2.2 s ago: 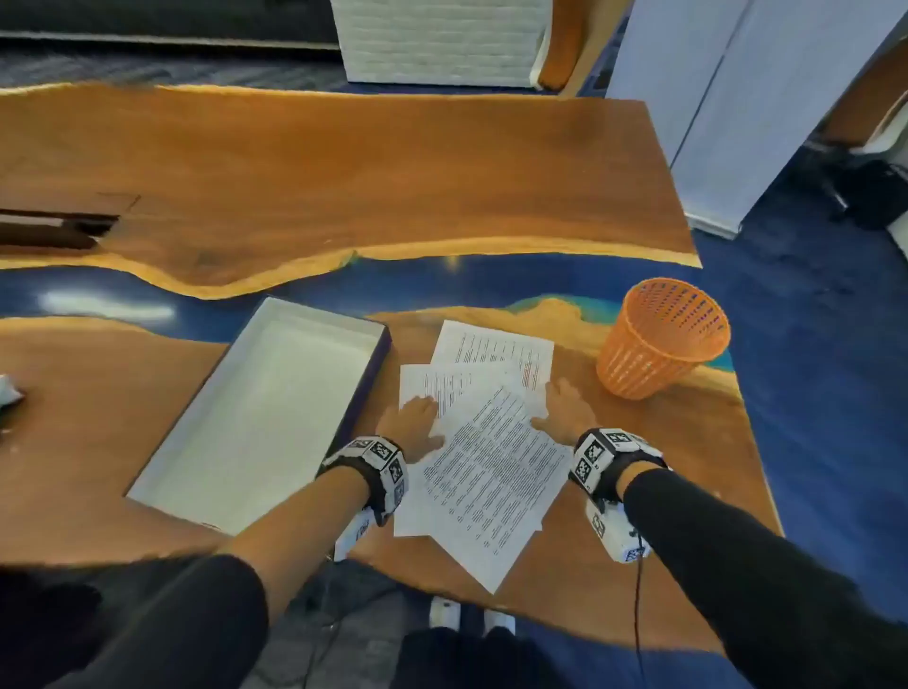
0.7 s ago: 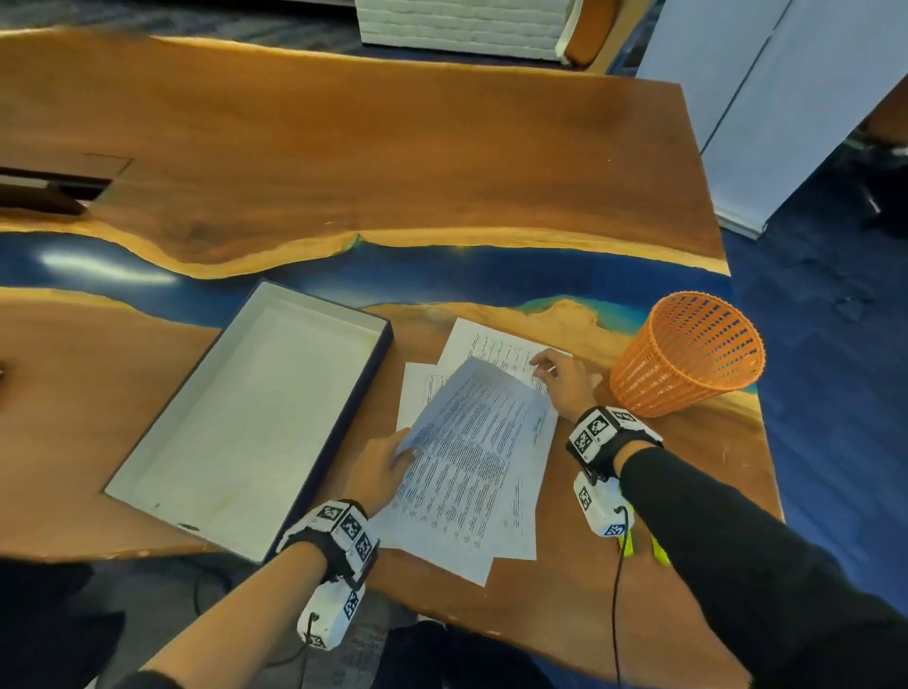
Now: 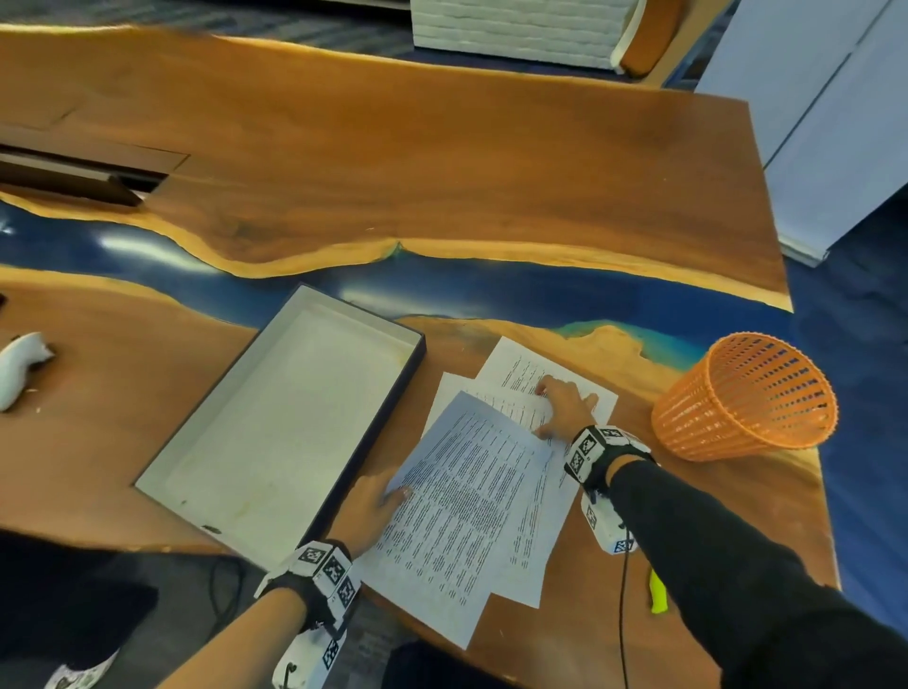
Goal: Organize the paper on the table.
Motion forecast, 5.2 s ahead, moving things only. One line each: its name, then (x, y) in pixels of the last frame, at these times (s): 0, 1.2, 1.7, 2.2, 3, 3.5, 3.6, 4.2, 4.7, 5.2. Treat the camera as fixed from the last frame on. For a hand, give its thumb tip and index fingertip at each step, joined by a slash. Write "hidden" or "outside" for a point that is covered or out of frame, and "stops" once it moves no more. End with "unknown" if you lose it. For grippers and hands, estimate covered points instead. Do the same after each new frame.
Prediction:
stack of printed paper: (447, 511) (467, 482) (512, 446) (523, 438) (535, 394) (516, 406) (501, 407) (486, 417) (493, 406) (483, 408)
printed paper sheet: (532, 372) (532, 372) (532, 372) (532, 372) (532, 372) (532, 372) (532, 372) (561, 451) (571, 446) (610, 373)
printed paper sheet: (511, 412) (548, 348) (520, 447) (529, 447) hidden hidden hidden hidden hidden hidden
left hand: (411, 485)/(417, 484) (435, 428)/(438, 414) (479, 428)/(481, 443) (472, 418)/(480, 400) (485, 388)/(475, 351) (475, 389)/(475, 361) (462, 393)/(463, 368) (452, 402)/(448, 375) (458, 390)/(454, 365) (446, 392)/(441, 371)
right hand: (536, 433)/(537, 396) (639, 297)/(639, 310) (580, 385)/(581, 379) (595, 374)/(621, 345) (593, 409)/(596, 386) (593, 408)/(577, 403) (593, 417)/(580, 412) (568, 415)/(587, 377) (593, 384)/(594, 385) (692, 301)/(677, 309)

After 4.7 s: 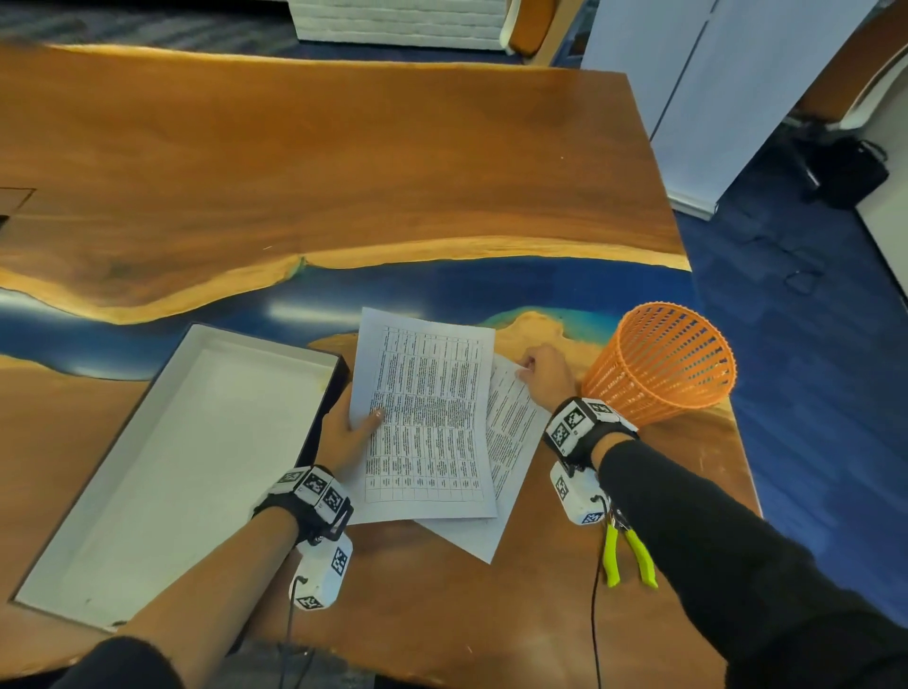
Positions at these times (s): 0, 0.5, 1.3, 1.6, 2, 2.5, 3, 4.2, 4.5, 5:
stack of printed paper: (424, 418) (415, 421) (454, 420) (466, 440) (478, 428) (464, 336) (463, 356) (498, 375) (497, 348) (488, 393)
printed paper sheet: (509, 440) (534, 375) (461, 430) (476, 446) (482, 437) hidden hidden hidden hidden hidden
right hand: (520, 375)/(520, 377) (592, 284)/(580, 293) (521, 317)/(524, 321) (508, 353)/(511, 353) (513, 331)/(529, 309) (523, 328)/(534, 309) (515, 381)/(517, 369) (557, 392)/(557, 377) (547, 387)/(556, 361) (550, 401)/(548, 386)

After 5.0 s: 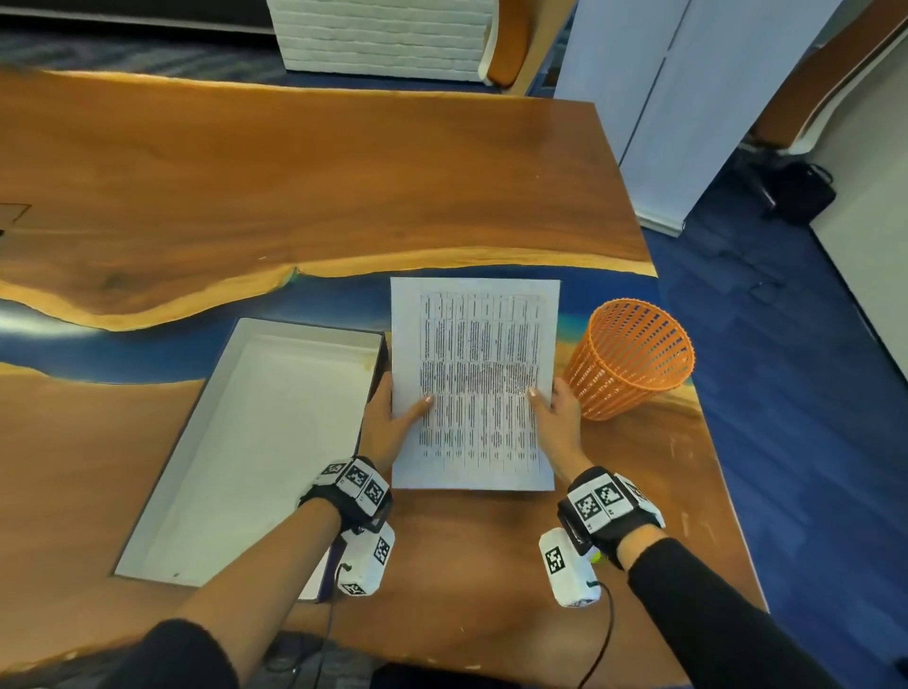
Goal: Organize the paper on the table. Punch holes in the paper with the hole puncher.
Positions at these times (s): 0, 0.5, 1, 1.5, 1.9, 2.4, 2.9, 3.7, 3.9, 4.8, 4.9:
stack of printed paper: (474, 384) (473, 427) (448, 379) (437, 327) (454, 333) (464, 344) (463, 343) (461, 340) (461, 341) stops
green-handled hole puncher: (594, 555) (595, 508) (545, 511) (445, 515) (445, 514) (445, 511) (444, 509) stops
left hand: (432, 397)/(415, 366) (435, 435)/(425, 404) (409, 394)/(395, 364) (398, 355)/(382, 327) (412, 357)/(396, 328) (420, 367)/(404, 336) (423, 368)/(406, 337) (419, 364)/(402, 335) (421, 366)/(403, 337) stops
right hand: (531, 390)/(529, 376) (574, 505)/(620, 503) (536, 501)/(543, 509) (435, 509)/(433, 510) (435, 508)/(432, 510) (434, 503)/(432, 508) (433, 503)/(437, 512) (429, 508)/(432, 513) stops

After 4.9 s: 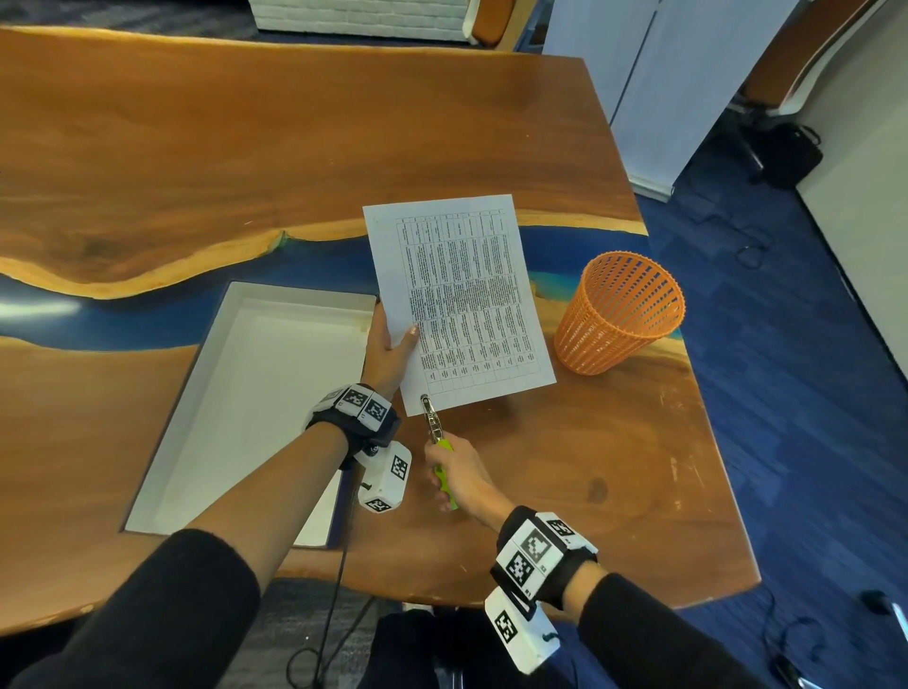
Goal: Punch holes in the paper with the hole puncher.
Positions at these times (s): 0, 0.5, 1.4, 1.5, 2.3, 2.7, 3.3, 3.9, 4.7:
green-handled hole puncher: (441, 450) (442, 450) (445, 450) (444, 452) (446, 444) (447, 447) (444, 445) (472, 439) (473, 442)
right hand: (429, 458)/(434, 462) (430, 461)/(432, 461) (428, 454)/(446, 425) (423, 449)/(444, 419) (434, 449)/(434, 399) (431, 449)/(450, 407) (432, 452)/(434, 401) (457, 441)/(458, 450) (461, 448)/(463, 452)

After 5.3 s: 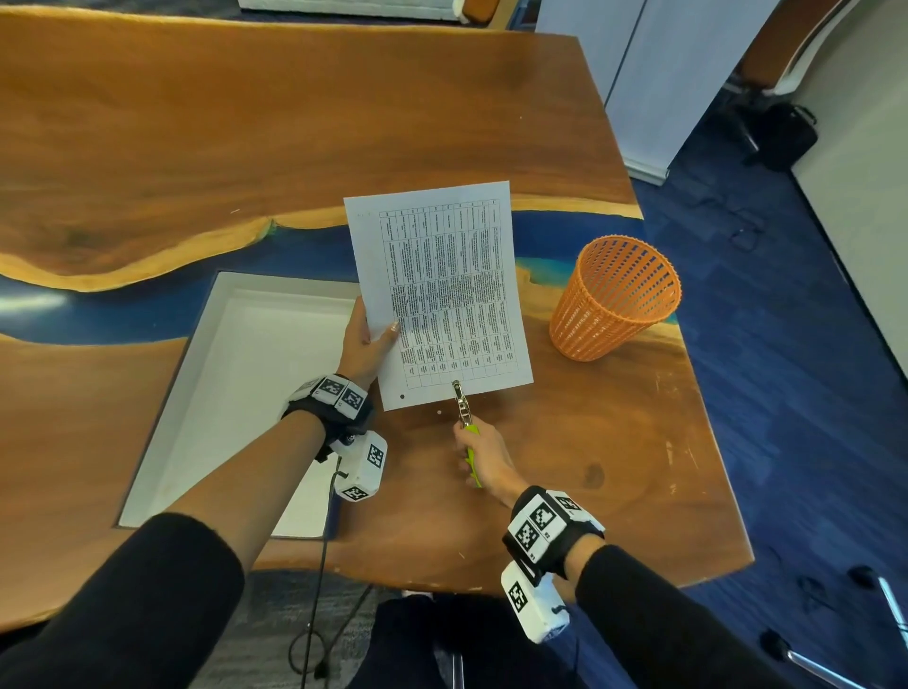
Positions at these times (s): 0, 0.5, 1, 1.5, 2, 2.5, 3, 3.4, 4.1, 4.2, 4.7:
stack of printed paper: (440, 294) (440, 295) (440, 292) (427, 278) (439, 285) (430, 281) (420, 296) (414, 303) (422, 303) (423, 304) (431, 301)
green-handled hole puncher: (468, 428) (469, 426) (469, 421) (465, 412) (466, 407) (470, 413) (483, 418) (483, 429) (492, 427) stops
left hand: (407, 321)/(387, 295) (406, 323)/(387, 296) (406, 321)/(386, 295) (395, 307)/(374, 281) (394, 308)/(379, 281) (394, 309)/(379, 282) (383, 320)/(364, 293) (370, 328)/(354, 302) (377, 328)/(360, 301) stops
right hand: (456, 441)/(460, 443) (459, 444)/(462, 440) (461, 441)/(461, 436) (449, 412)/(454, 367) (453, 413)/(443, 387) (454, 416)/(460, 365) (468, 420)/(466, 418) (468, 425)/(469, 432) (484, 428)/(482, 438) stops

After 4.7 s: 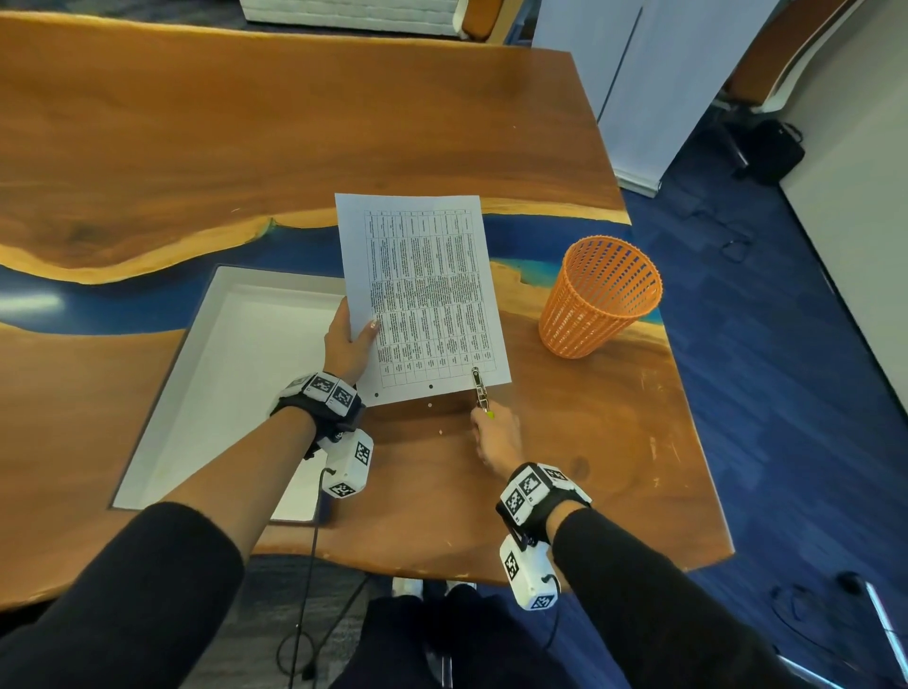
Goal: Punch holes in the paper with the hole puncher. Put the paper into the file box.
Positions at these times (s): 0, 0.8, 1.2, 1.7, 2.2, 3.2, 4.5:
stack of printed paper: (423, 296) (419, 294) (420, 295) (431, 300) (421, 301) (460, 275) (371, 290)
green-handled hole puncher: (484, 408) (486, 402) (490, 403) (493, 414) (521, 415) (586, 459) (586, 459)
left hand: (376, 318)/(361, 294) (375, 317)/(358, 292) (376, 316)/(360, 292) (382, 320)/(370, 296) (376, 321)/(361, 296) (399, 302)/(394, 277) (284, 295)/(279, 280)
right hand: (472, 416)/(472, 427) (466, 408)/(477, 367) (478, 410)/(480, 363) (484, 426)/(477, 370) (512, 421)/(525, 394) (515, 280)/(526, 262) (436, 290)/(440, 267)

